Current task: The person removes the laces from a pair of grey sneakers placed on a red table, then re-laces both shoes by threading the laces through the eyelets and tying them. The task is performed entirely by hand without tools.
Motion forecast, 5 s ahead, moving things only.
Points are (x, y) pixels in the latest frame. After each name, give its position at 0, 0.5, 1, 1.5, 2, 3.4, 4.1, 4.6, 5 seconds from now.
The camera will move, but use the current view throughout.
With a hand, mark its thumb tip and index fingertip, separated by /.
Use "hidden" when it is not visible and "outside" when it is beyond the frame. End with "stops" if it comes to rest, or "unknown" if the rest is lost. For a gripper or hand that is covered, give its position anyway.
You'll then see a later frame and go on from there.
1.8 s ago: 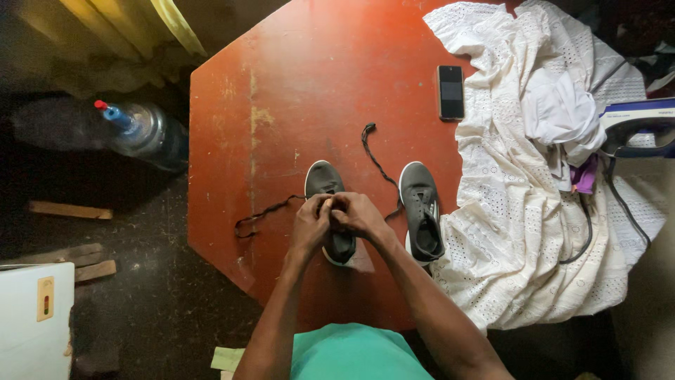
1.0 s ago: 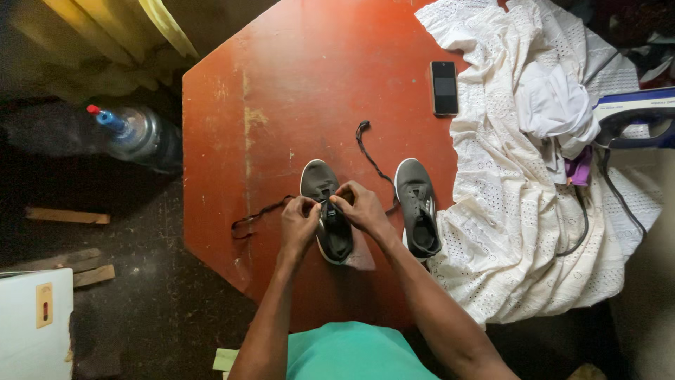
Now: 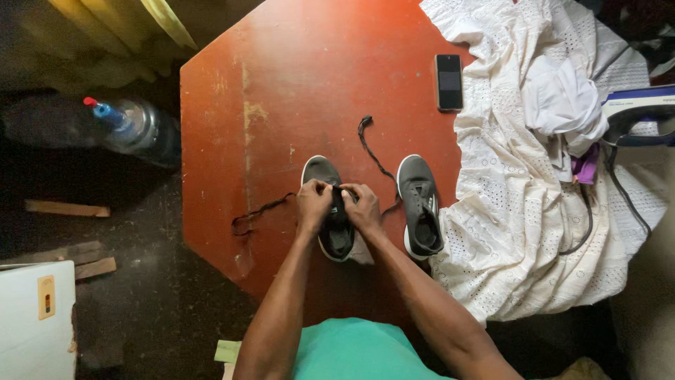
black shoelace: (325, 190) (327, 189) (328, 187) (337, 186) (358, 182) (349, 181) (335, 187) (343, 188) (350, 189)
left hand: (329, 185)/(326, 186) (329, 189)/(327, 191) (331, 188)/(328, 186) (332, 189)/(326, 185) (376, 187)/(377, 178) (323, 176)/(326, 166) (335, 197)/(326, 185) (340, 191)/(337, 184) (349, 189)/(346, 183)
right hand: (344, 192)/(343, 186) (342, 190)/(338, 187) (341, 185)/(340, 184) (379, 177)/(375, 178) (423, 178)/(417, 178) (398, 173)/(391, 173) (342, 184)/(344, 171) (357, 183)/(361, 191) (371, 184)/(375, 198)

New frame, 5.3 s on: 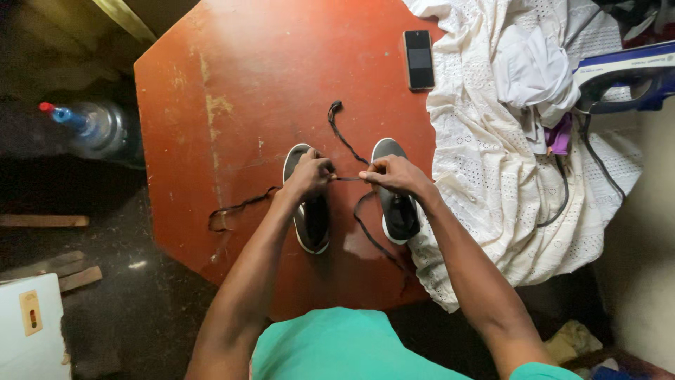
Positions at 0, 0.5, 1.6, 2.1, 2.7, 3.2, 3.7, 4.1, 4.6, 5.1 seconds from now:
black shoelace: (332, 178) (332, 180) (338, 174) (359, 175) (332, 194) (293, 179) (296, 182) (296, 202) (317, 258) (322, 270)
left hand: (335, 179)/(331, 170) (368, 180)/(366, 177) (409, 184)/(402, 179) (445, 198)/(440, 192) (362, 207)/(357, 204) (229, 219)/(213, 225) (240, 218)/(236, 216) (275, 259)/(275, 250) (332, 297)/(335, 290) (329, 306)/(340, 302)
right hand: (363, 176)/(373, 183) (384, 181)/(385, 179) (424, 186)/(424, 189) (458, 197)/(454, 193) (425, 195)/(419, 187) (327, 219)/(326, 213) (338, 226)/(334, 220) (358, 232)/(355, 226) (365, 277)/(362, 266) (367, 292)/(353, 285)

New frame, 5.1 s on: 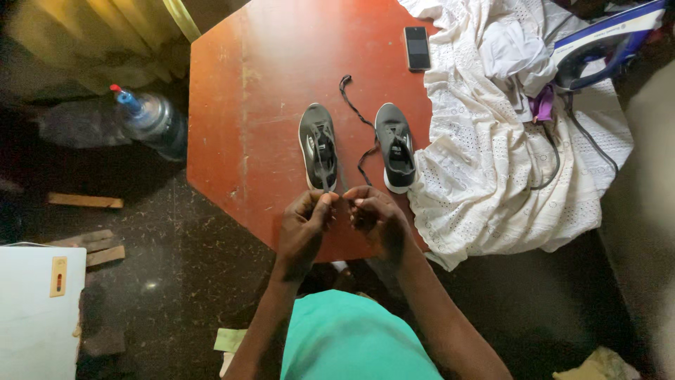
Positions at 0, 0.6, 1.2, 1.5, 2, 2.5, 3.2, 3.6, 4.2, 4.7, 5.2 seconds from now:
black shoelace: (324, 171) (325, 166) (321, 171) (317, 169) (316, 161) (316, 154) (316, 154) (326, 147) (327, 143) (331, 145) (323, 123)
left hand: (327, 196)/(337, 200) (317, 194)/(307, 183) (327, 201)/(328, 196) (315, 204)/(316, 199) (299, 187)/(292, 187) (317, 150)/(313, 153) (313, 157)/(309, 161) (297, 157)/(290, 143) (327, 157)/(332, 161) (343, 172)/(341, 163) (322, 161)/(306, 142)
right hand: (360, 199)/(349, 195) (357, 189)/(352, 178) (339, 199)/(334, 183) (344, 182)/(340, 173) (336, 159)/(340, 154) (323, 146)/(329, 134) (330, 149)/(335, 140) (354, 162)/(353, 169) (371, 143)/(363, 132) (367, 134)/(358, 135) (344, 112)/(340, 115)

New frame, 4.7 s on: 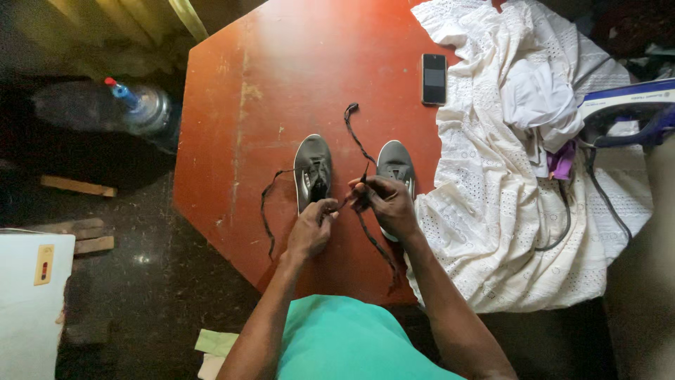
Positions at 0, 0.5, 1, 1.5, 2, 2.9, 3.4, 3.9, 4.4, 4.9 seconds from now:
black shoelace: (321, 186) (313, 164) (302, 175) (303, 180) (302, 178) (303, 176) (299, 179) (294, 188) (291, 201) (302, 195)
left hand: (333, 213)/(332, 201) (314, 189)/(299, 168) (307, 183)/(302, 177) (302, 184)/(304, 175) (301, 184)/(304, 175) (303, 179)/(305, 175) (287, 180)/(289, 181) (261, 217)/(263, 218) (269, 243)/(270, 242) (305, 190)/(305, 198)
right hand: (360, 184)/(350, 182) (337, 155)/(334, 156) (310, 170)/(312, 168) (311, 181)/(318, 180) (312, 179)/(314, 179) (309, 174)/(313, 175) (320, 176)/(320, 166) (298, 201)/(302, 197) (287, 196)/(285, 206) (297, 205)/(293, 217)

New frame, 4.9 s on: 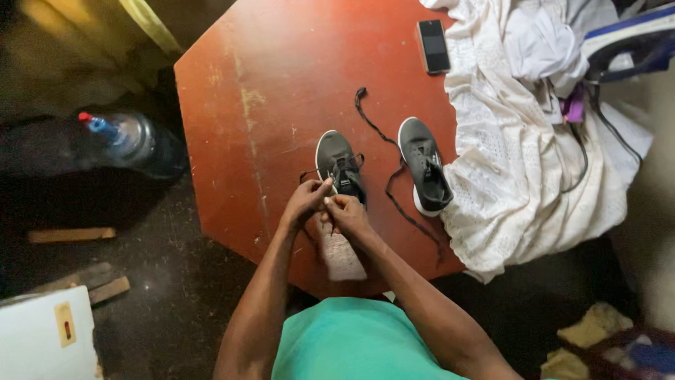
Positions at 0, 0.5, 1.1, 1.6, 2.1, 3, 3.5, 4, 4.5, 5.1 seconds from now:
grey sneaker with white sole: (341, 177) (341, 177) (339, 178) (341, 185) (338, 182) (332, 188) stops
black shoelace: (327, 188) (325, 197) (314, 195) (327, 190) (323, 188) (305, 205) (306, 202) (319, 190) (330, 179) (324, 179)
left hand: (329, 182)/(328, 190) (336, 176)/(337, 182) (309, 198)/(306, 206) (339, 176)/(333, 174) (329, 183)/(323, 184) (304, 187)/(299, 184) (298, 183)/(303, 179) (297, 195)/(297, 181) (340, 172)/(342, 170) (341, 176)/(340, 174)
right hand: (326, 199)/(323, 212) (299, 237)/(302, 245) (342, 179)/(354, 173) (340, 179)/(348, 178) (340, 176)/(351, 173) (312, 212)/(316, 206) (333, 209)/(330, 210) (350, 193)/(340, 189) (357, 179)/(348, 176) (346, 166)/(347, 164)

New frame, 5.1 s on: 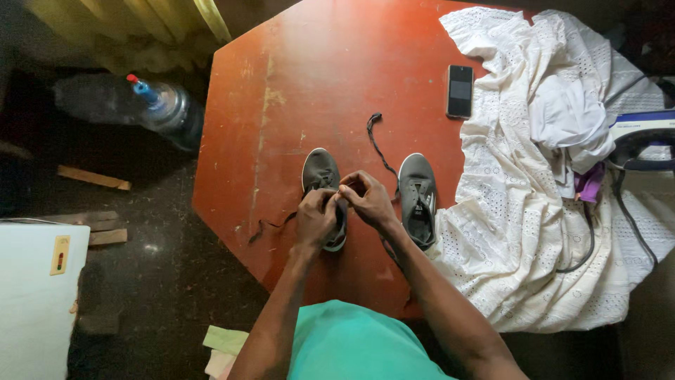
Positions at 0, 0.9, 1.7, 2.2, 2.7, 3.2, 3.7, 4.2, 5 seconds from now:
grey sneaker with white sole: (324, 198) (317, 198) (322, 196) (337, 179) (335, 179) (342, 184) (337, 181) (339, 178) (342, 196)
black shoelace: (319, 194) (313, 191) (322, 186) (335, 168) (338, 170) (346, 174) (337, 174) (333, 171) (332, 189)
left hand: (335, 195)/(335, 193) (323, 187)/(322, 185) (331, 183)/(329, 183) (345, 169)/(345, 167) (344, 165)/(345, 161) (354, 177)/(352, 170) (359, 179)/(360, 175) (358, 193)/(346, 186) (350, 212)/(348, 203)
right hand: (343, 187)/(345, 186) (331, 188)/(331, 184) (337, 184)/(339, 179) (355, 168)/(358, 169) (354, 167)/(355, 171) (374, 173)/(372, 177) (365, 182)/(371, 168) (374, 182)/(373, 185) (357, 189)/(359, 186)

